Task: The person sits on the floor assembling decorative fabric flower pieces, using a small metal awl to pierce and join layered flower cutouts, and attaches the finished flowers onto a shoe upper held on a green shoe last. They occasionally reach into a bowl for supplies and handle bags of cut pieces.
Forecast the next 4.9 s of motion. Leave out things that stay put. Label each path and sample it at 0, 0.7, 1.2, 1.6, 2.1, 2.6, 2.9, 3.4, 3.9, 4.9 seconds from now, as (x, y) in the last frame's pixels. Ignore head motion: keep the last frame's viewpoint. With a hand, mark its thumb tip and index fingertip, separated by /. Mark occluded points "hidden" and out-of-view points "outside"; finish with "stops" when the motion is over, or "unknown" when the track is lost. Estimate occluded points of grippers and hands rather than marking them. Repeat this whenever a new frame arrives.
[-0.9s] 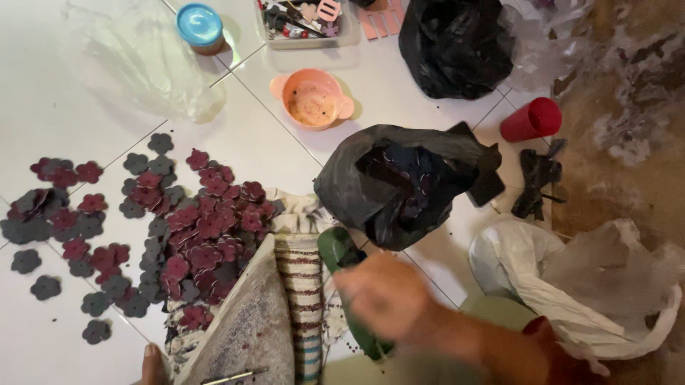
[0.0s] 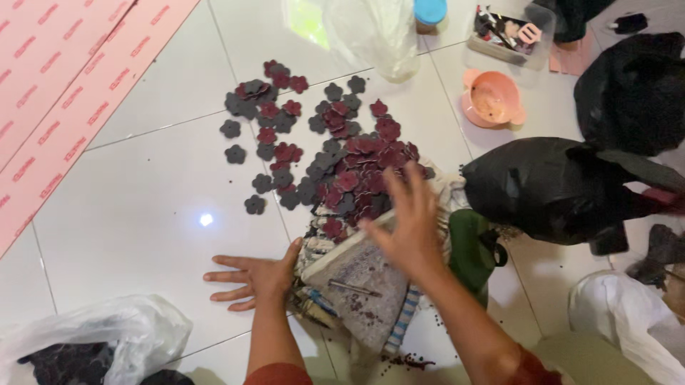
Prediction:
bunch of maroon and black flower cutouts: (369, 174) (369, 174) (369, 174) (373, 173) (364, 172) (368, 169) (365, 158) (320, 137) stops
left hand: (304, 239)/(208, 259) (310, 235)/(219, 256) (311, 235)/(218, 257) (310, 233)/(218, 256) (284, 221)/(227, 232) (313, 206)/(282, 198) (323, 210)/(300, 191) (304, 208)/(288, 192) (310, 213)/(296, 199) (333, 225)/(324, 212)
right hand: (364, 225)/(388, 174) (361, 235)/(369, 223) (363, 220)/(369, 219) (372, 202)/(408, 138) (371, 216)/(392, 135) (385, 199)/(400, 134) (377, 176)/(395, 120) (363, 165)/(381, 117) (367, 229)/(358, 179) (401, 184)/(399, 162)

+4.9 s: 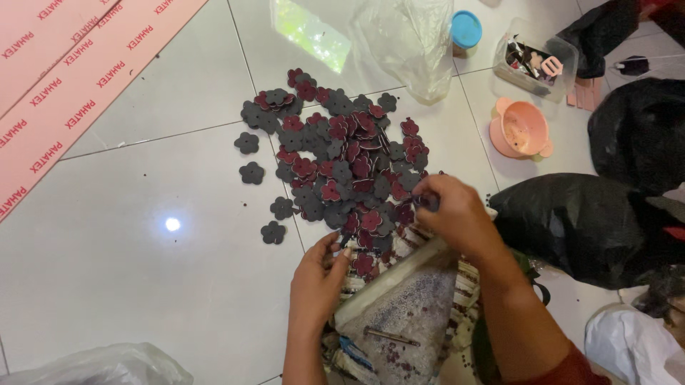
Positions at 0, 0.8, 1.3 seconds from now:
left hand: (347, 252)/(333, 235) (363, 277)/(335, 226) (341, 250)/(326, 234)
right hand: (421, 211)/(420, 187) (385, 182)/(381, 150) (366, 266)/(369, 247)

